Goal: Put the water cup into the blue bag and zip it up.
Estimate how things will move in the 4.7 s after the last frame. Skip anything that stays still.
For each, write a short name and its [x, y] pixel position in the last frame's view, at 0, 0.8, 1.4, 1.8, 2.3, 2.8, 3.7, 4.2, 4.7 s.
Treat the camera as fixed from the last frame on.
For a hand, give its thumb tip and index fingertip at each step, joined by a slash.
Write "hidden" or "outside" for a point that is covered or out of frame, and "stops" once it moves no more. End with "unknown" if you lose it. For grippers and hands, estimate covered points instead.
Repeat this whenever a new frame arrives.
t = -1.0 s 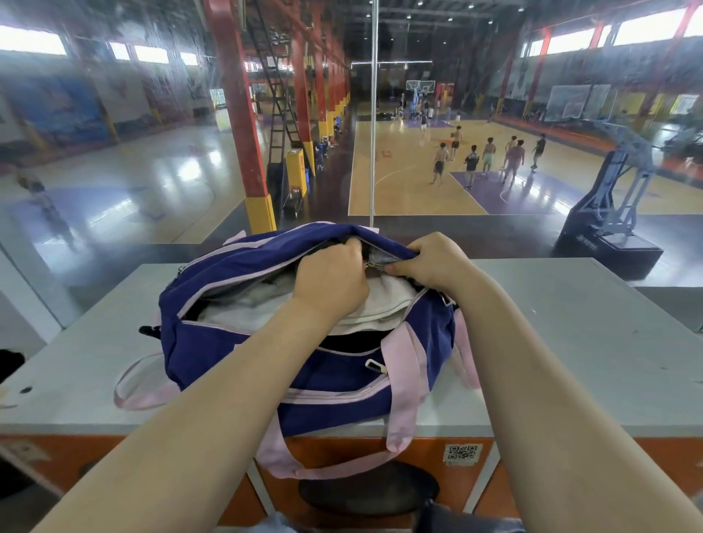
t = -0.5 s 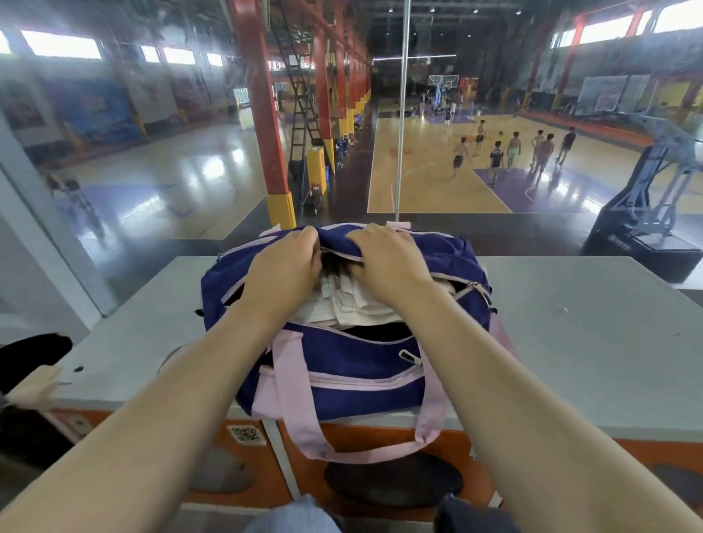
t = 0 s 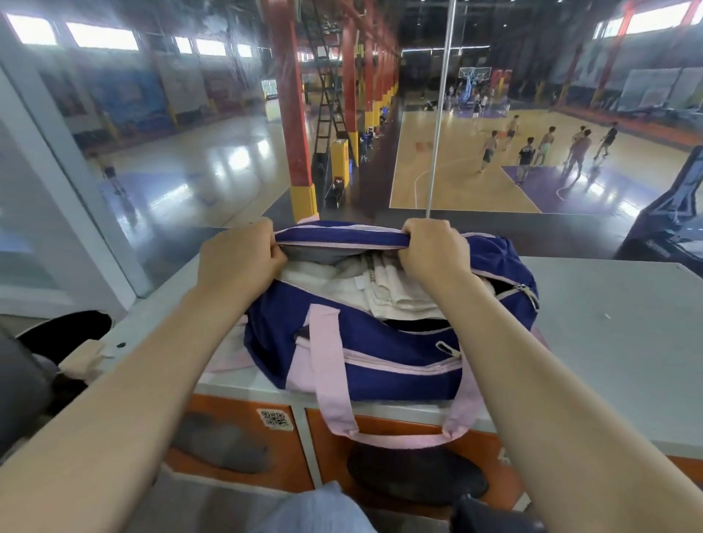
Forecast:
blue duffel bag with pink straps: [384, 313] [374, 316] [380, 307] [369, 305] [366, 308] [365, 310] [370, 301] stops
left hand: [274, 246]/[267, 249] [252, 292]/[248, 285] [261, 302]/[265, 273] [370, 319]/[377, 307] [504, 299]/[498, 290] [487, 288]/[483, 296] [271, 262]/[272, 270] [226, 280]/[216, 275] [413, 330]/[406, 316]
right hand: [413, 238]/[403, 233] [374, 250]/[378, 224] [504, 295]/[492, 283] [498, 302]/[522, 306] [498, 292]/[500, 293] [494, 303]/[486, 301] [417, 267]/[415, 271] [417, 276]/[414, 274] [421, 325]/[437, 271]

